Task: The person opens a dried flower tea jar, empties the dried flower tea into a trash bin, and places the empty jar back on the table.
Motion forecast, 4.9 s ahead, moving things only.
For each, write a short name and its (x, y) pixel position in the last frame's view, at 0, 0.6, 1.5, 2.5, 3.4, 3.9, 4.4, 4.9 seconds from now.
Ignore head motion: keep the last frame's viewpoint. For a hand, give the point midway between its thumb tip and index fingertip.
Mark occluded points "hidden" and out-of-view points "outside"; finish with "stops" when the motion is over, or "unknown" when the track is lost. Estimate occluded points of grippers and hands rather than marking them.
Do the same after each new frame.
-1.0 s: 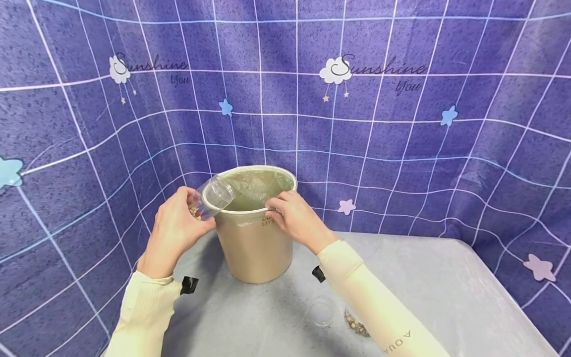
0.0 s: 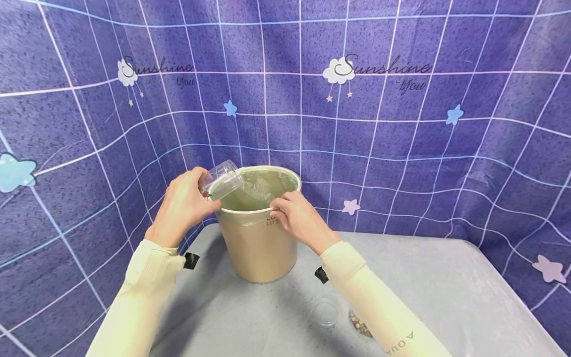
tall clear plastic jar: (221, 181) (222, 173) (226, 172) (223, 175) (227, 176) stops
left hand: (205, 193) (207, 183) (209, 179) (205, 177) (209, 173) (210, 170) (215, 167) (225, 166)

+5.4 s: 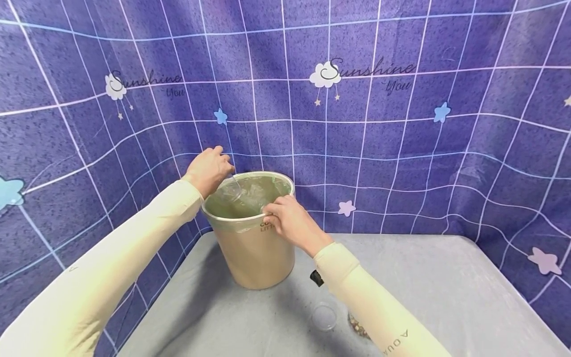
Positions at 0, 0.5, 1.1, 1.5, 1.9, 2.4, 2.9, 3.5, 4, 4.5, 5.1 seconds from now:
tall clear plastic jar: (227, 185) (223, 187) (219, 187) (220, 188) (222, 185) (220, 182) (226, 191) (237, 202) (256, 212) (275, 235) (284, 265)
left hand: (217, 175) (215, 176) (208, 177) (206, 177) (204, 176) (201, 178) (207, 194) (223, 207) (243, 220) (266, 243) (281, 275)
right hand: (259, 219) (258, 219) (258, 219) (258, 219) (257, 218) (263, 215) (278, 219) (309, 225) (327, 229) (340, 236) (358, 251)

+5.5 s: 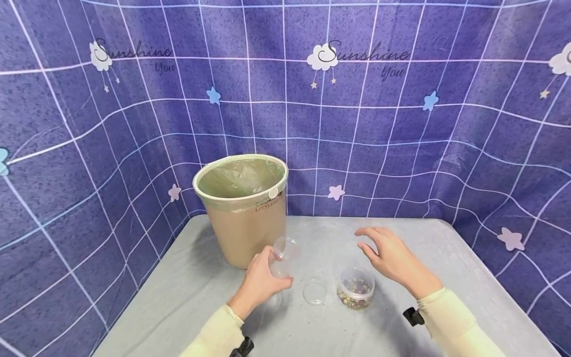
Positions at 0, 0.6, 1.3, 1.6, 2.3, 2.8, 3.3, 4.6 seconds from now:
tall clear plastic jar: (284, 258) (286, 274) (283, 280) stops
left hand: (280, 269) (285, 283) (285, 289) (285, 290) (273, 272) (273, 263) (295, 260) (350, 287)
right hand: (352, 240) (355, 246) (357, 250) (362, 252) (368, 252) (373, 252) (379, 250) (389, 254)

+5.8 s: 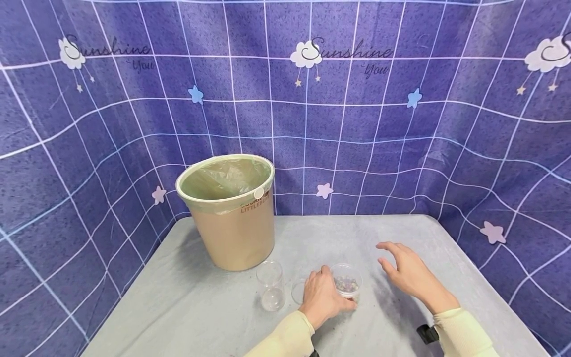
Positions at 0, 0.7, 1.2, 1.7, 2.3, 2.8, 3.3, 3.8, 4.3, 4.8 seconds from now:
short clear jar of dried flower tea: (345, 287) (340, 270) (332, 248) (330, 243) (331, 244) (331, 247) (330, 249) stops
wide clear screw lid: (345, 278) (340, 260) (333, 238) (334, 232) (337, 235) (337, 239) stops
left hand: (338, 291) (331, 270) (326, 250) (324, 244) (324, 245) (323, 244) (324, 246) (323, 248) stops
right hand: (373, 252) (368, 239) (361, 226) (358, 219) (343, 222) (338, 230) (334, 236) stops

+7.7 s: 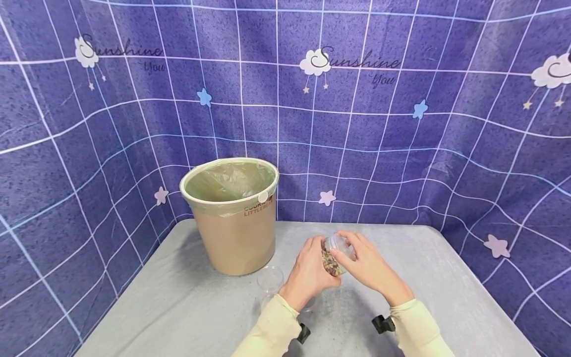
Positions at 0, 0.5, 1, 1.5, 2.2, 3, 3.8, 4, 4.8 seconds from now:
right hand: (329, 242) (328, 243) (329, 244) (329, 245) (330, 246) (332, 249) (333, 251) stops

